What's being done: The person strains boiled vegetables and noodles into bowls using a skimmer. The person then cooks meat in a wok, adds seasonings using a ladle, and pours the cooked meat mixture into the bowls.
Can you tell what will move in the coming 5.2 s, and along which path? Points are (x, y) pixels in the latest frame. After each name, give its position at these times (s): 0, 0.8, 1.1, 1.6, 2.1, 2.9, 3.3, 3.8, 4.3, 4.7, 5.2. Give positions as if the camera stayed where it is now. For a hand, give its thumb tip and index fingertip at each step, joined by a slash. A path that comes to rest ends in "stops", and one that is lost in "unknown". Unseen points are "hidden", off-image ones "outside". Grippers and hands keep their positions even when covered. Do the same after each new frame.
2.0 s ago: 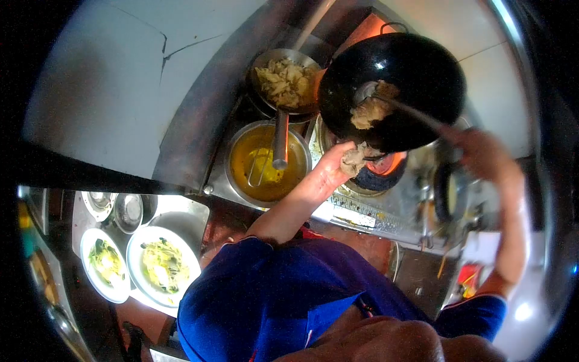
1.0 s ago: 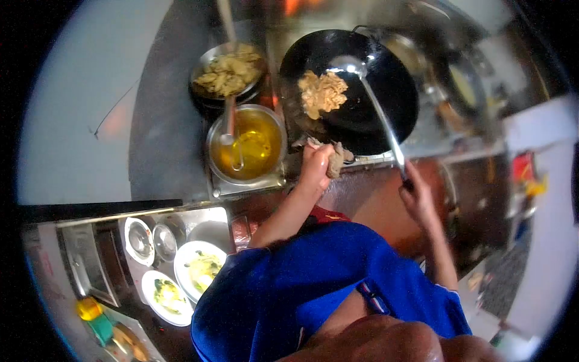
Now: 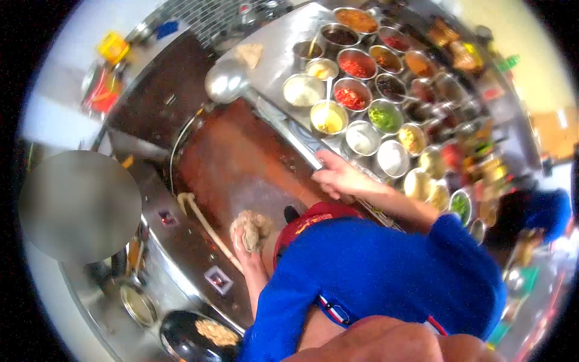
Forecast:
long metal ladle: (273, 121) (405, 70) (404, 66) (407, 61) (410, 61) (412, 62) (411, 67) (407, 76) (445, 120) (458, 145) (459, 156)
crumpled beige cloth: (252, 230) (353, 59) (357, 58) (359, 57) (357, 58) (359, 57) (365, 57) (408, 96) (438, 138) (451, 157) (452, 166)
small metal sauce spoon: hidden hidden hidden hidden hidden hidden hidden (459, 121) (464, 143) (491, 177) (480, 181)
left hand: (240, 226)/(245, 216) (360, 48)/(359, 49) (365, 50)/(362, 51) (368, 53)/(365, 52) (369, 57)/(364, 55) (370, 56)/(365, 54) (376, 50)/(370, 50) (410, 88)/(407, 89) (442, 128)/(437, 133) (455, 150)/(450, 156) (457, 159)/(451, 167)
right hand: (317, 178)/(312, 165) (414, 104)/(415, 88) (410, 98)/(412, 84) (417, 79)/(411, 75) (420, 78)/(414, 77) (420, 77)/(414, 75) (420, 88)/(414, 86) (415, 115)/(408, 118) (458, 145)/(456, 144) (487, 189)/(487, 186) (481, 185)/(479, 186)

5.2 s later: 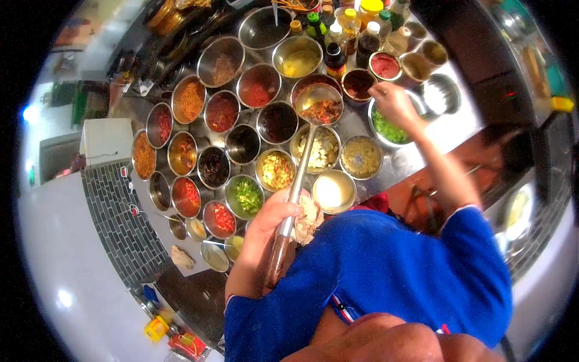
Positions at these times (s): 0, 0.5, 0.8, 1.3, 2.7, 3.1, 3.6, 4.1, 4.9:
black wok: hidden hidden hidden hidden (379, 359) outside outside stops
long metal ladle: (299, 176) (303, 174) (304, 177) (254, 224) outside outside outside outside outside
crumpled beige cloth: (307, 217) (312, 209) (313, 210) (275, 238) (380, 343) (383, 359) outside (400, 339) (400, 286)
small metal sauce spoon: (367, 91) (364, 89) (355, 85) hidden hidden hidden hidden hidden hidden
left hand: (298, 208)/(310, 202) (304, 198)/(315, 192) (304, 197)/(319, 191) (265, 238)/(269, 221) (387, 346)/(386, 346) outside outside (404, 340)/(405, 338) (396, 290)/(397, 286)
right hand: (373, 91)/(375, 90) (401, 112)/(396, 108) (387, 127)/(383, 117) (333, 144)/(335, 145) outside outside outside outside outside

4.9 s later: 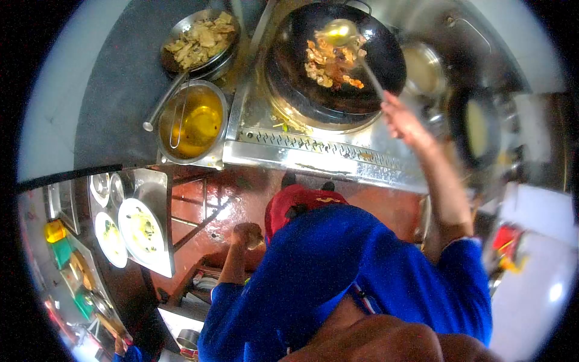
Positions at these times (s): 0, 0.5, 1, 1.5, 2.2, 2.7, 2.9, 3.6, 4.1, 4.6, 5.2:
long metal ladle: (372, 80) (379, 80) (381, 102) (359, 91) (380, 113) (398, 97) (397, 92) (364, 89) (360, 86) (378, 94) (387, 79)
crumpled beige cloth: (252, 236) (253, 236) (253, 238) (255, 241) (254, 239) (256, 248) (256, 246) (254, 244) (255, 247) (263, 254) (297, 272)
left hand: (258, 235)/(256, 235) (259, 236)/(255, 235) (256, 232)/(258, 236) (257, 239)/(253, 238) (257, 231)/(259, 232) (259, 246)/(257, 244) (263, 241)/(262, 241) (263, 235)/(261, 237) (260, 237)/(260, 240) (258, 244)/(263, 244) (292, 261)/(297, 261)
right hand: (385, 105)/(386, 95) (399, 113)/(401, 97) (427, 164)/(415, 132) (381, 132)/(375, 105) (400, 149)/(399, 127) (438, 153)/(427, 125) (434, 133)/(422, 108) (370, 120)/(372, 102) (375, 118)/(377, 101) (400, 125)/(398, 107) (406, 116)/(401, 93)

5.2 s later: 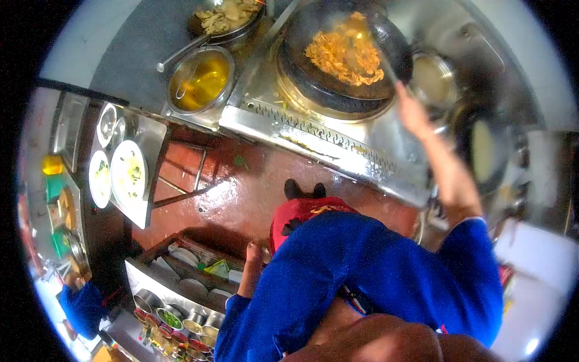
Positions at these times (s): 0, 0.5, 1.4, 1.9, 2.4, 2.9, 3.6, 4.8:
long metal ladle: (386, 68) (394, 74) (337, 153) (285, 223) outside outside outside (392, 99)
crumpled beige cloth: (263, 252) (257, 252) (262, 275) (295, 295) (330, 347) hidden hidden (288, 283)
left hand: (261, 240)/(267, 241) (254, 242)/(257, 243) (259, 270)/(261, 266) (295, 296)/(292, 291) (324, 349)/(323, 347) (374, 308)/(372, 305) (363, 317)/(362, 314) (288, 278)/(289, 277)
right hand: (402, 106)/(400, 83) (433, 108)/(415, 85) (419, 135)/(416, 113) (331, 245)/(316, 215) outside outside outside (409, 144)/(407, 119)

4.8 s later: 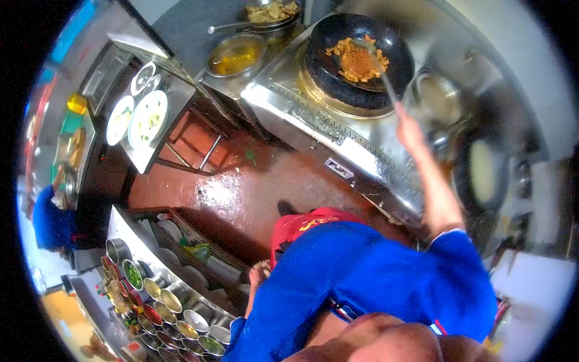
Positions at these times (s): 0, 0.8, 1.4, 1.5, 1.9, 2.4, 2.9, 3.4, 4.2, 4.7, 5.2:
long metal ladle: (387, 86) (373, 61) (364, 73) (384, 78) (449, 107) (445, 111) (392, 91) (446, 102) (428, 78) (442, 114) (444, 81)
crumpled beige cloth: (263, 271) (242, 199) hidden hidden hidden hidden hidden hidden hidden hidden hidden
left hand: (264, 265)/(267, 265) (243, 185)/(251, 193) (246, 188)/(250, 190) (248, 193)/(250, 193) (252, 184)/(256, 184) (254, 197)/(256, 200) (258, 189)/(261, 191) (245, 208)/(248, 212) (250, 182)/(254, 185) (249, 213)/(250, 215) (250, 203)/(250, 204)
right hand: (401, 128)/(400, 105) (375, 85)/(382, 79) (378, 103)/(381, 88) (401, 118)/(399, 96) (444, 131)/(449, 119) (456, 134)/(452, 127) (407, 117)/(408, 110) (437, 116)/(444, 102) (435, 112)/(439, 103) (441, 121)/(442, 121) (458, 112)/(456, 106)

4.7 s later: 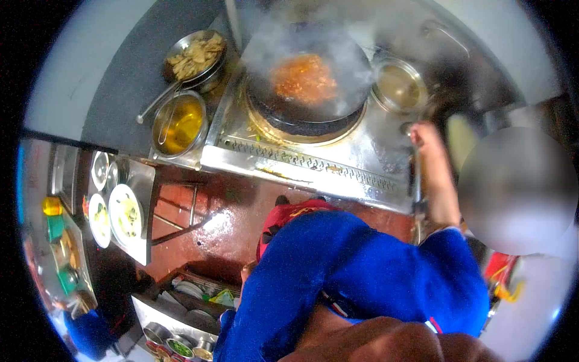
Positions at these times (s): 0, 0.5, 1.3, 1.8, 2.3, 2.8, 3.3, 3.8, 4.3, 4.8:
long metal ladle: (413, 118) (417, 106) (405, 143) (412, 135) (258, 302) outside outside (362, 359) (328, 345) (318, 349)
crumpled beige cloth: hidden hidden hidden (268, 271) (326, 315) (309, 346) outside (365, 350) (352, 343) (343, 349)
left hand: (256, 265)/(257, 265) (252, 256)/(252, 255) (257, 261)/(256, 258) (261, 270)/(261, 273) (320, 322)/(319, 321) (306, 349)/(303, 348) outside (369, 352)/(369, 350) (354, 345)/(352, 343) (342, 349)/(341, 348)
right hand: (414, 127)/(414, 124) (438, 145)/(433, 132) (407, 195)/(415, 172) (394, 181)/(406, 162) (299, 295)/(279, 289) outside outside outside outside outside

